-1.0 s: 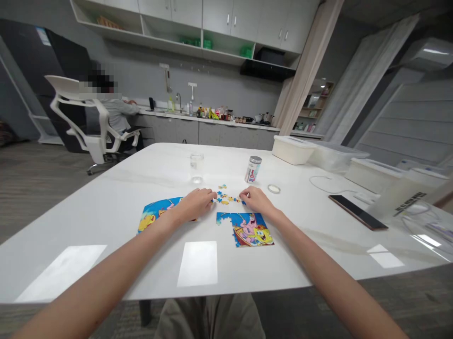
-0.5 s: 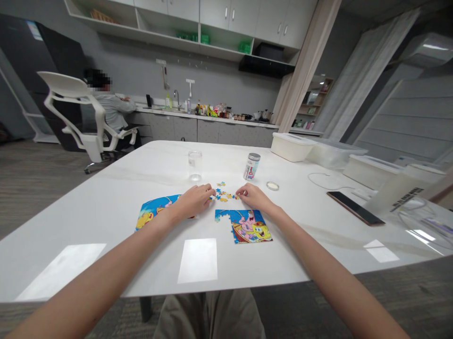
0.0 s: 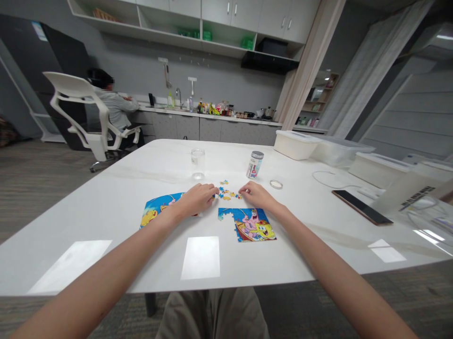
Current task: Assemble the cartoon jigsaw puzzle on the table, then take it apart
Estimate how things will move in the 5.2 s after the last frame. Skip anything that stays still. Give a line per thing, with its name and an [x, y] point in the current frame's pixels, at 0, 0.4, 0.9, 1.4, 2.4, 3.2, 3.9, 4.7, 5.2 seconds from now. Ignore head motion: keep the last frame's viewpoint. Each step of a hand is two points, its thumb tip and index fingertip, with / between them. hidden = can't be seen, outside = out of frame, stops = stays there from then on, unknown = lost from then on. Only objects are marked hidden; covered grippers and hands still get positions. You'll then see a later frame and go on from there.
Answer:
blue and yellow puzzle piece: hidden hidden hidden hidden hidden hidden [219, 192] [219, 191] [205, 178]
left hand: [210, 197]/[217, 196] [210, 197]/[217, 194] [210, 198]/[217, 195] [210, 197]/[218, 194] [210, 197]/[218, 194] [210, 198]/[218, 195] [209, 198]/[217, 195] [211, 198]/[217, 195] [206, 180]/[206, 171]

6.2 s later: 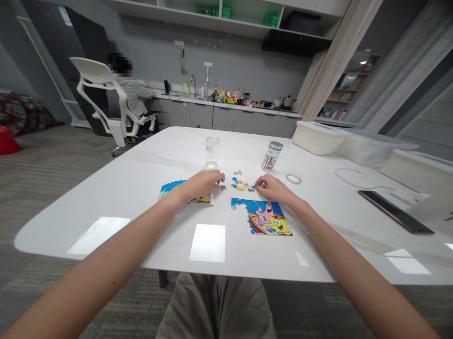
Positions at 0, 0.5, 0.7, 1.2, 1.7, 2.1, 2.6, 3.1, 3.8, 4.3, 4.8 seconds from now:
pale multicolored puzzle piece: hidden hidden hidden hidden hidden [239, 172] [239, 172] [239, 172] [254, 177] [252, 182] [240, 191]
left hand: [218, 185]/[222, 185] [217, 184]/[220, 183] [217, 185]/[220, 184] [218, 186]/[221, 185] [220, 187]/[222, 188] [218, 188]/[221, 190] [219, 186]/[221, 190] [201, 180]/[182, 182] [200, 198]/[184, 192] stops
right hand: [258, 188]/[255, 188] [247, 189]/[242, 189] [247, 191]/[244, 192] [248, 191]/[245, 191] [252, 188]/[250, 189] [258, 184]/[256, 186] [255, 183]/[252, 183] [248, 180]/[240, 175] [256, 181]/[252, 178] [253, 186]/[248, 185] [243, 199]/[237, 194]

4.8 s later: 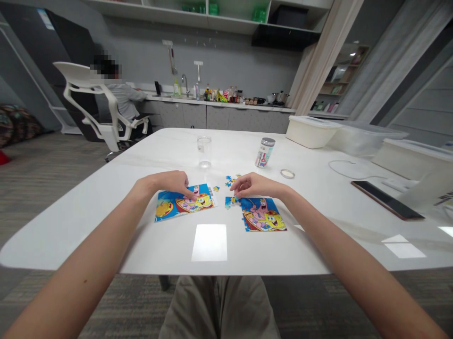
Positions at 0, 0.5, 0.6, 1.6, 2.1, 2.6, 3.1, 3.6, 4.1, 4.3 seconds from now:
pale multicolored puzzle piece: [232, 190] [233, 200] [233, 200] [249, 172] [252, 178] [249, 180] [250, 178] [250, 178] hidden hidden
right hand: [237, 197]/[231, 193] [237, 200]/[233, 201] [237, 202]/[233, 201] [252, 175]/[249, 171] [257, 181]/[252, 178] [252, 181]/[248, 180] [255, 179]/[246, 176] [266, 175]/[260, 172] [242, 178]/[237, 178] [243, 178]/[238, 176]

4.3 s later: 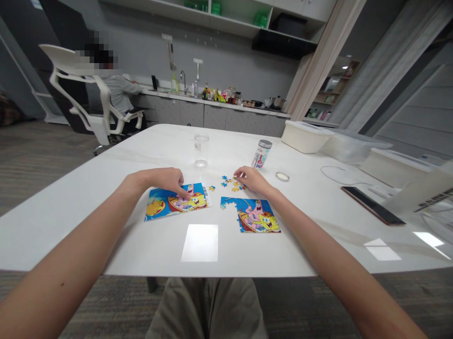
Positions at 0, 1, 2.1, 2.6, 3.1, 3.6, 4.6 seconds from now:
light blue patterned puzzle piece: [235, 176] [223, 201] [223, 206] stops
left hand: [189, 198]/[172, 187] [217, 201]/[211, 199] [218, 216]/[223, 215] [221, 214]/[225, 214] [220, 213]/[224, 214] [221, 208]/[222, 202] [218, 201]/[210, 186]
right hand: [239, 179]/[234, 177] [227, 199]/[221, 202] [226, 204]/[222, 207] [228, 203]/[224, 204] [228, 204]/[225, 204] [232, 199]/[226, 201] [238, 187]/[238, 185]

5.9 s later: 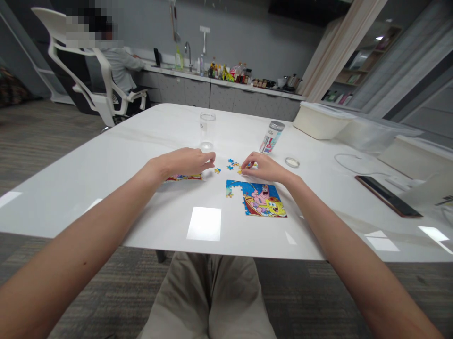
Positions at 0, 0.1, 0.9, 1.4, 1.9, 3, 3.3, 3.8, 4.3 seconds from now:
left hand: [212, 167]/[209, 165] [212, 170]/[217, 167] [215, 175]/[215, 171] [215, 175]/[216, 170] [215, 175]/[216, 171] [215, 175]/[216, 172] [214, 176]/[216, 172] [217, 178]/[215, 171] [213, 176]/[217, 174]
right hand: [243, 171]/[242, 171] [242, 174]/[241, 173] [239, 163]/[234, 164] [240, 163]/[236, 161] [240, 165]/[238, 162] [240, 167]/[239, 163] [239, 165]/[238, 163] [238, 163]/[240, 162] [239, 168]/[240, 160]

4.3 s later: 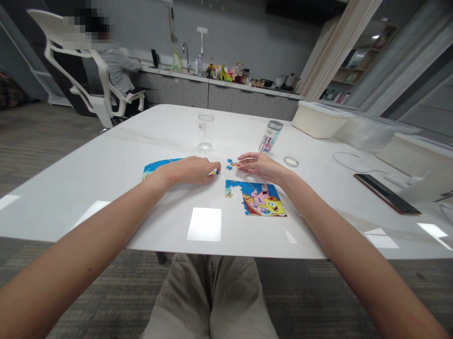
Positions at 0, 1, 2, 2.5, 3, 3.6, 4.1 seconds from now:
yellow puzzle piece: [236, 167] [239, 168] [239, 177] [229, 197] [229, 200] stops
left hand: [212, 176]/[216, 174] [215, 177]/[215, 173] [216, 176]/[215, 174] [218, 179]/[219, 179] [220, 201]/[229, 198] [221, 207]/[227, 207] [219, 209]/[225, 208]
right hand: [238, 168]/[239, 160] [238, 167]/[241, 162] [237, 174]/[236, 167] [233, 191]/[229, 186] [237, 185]/[230, 189] [237, 189]/[231, 193] [236, 190]/[233, 194]

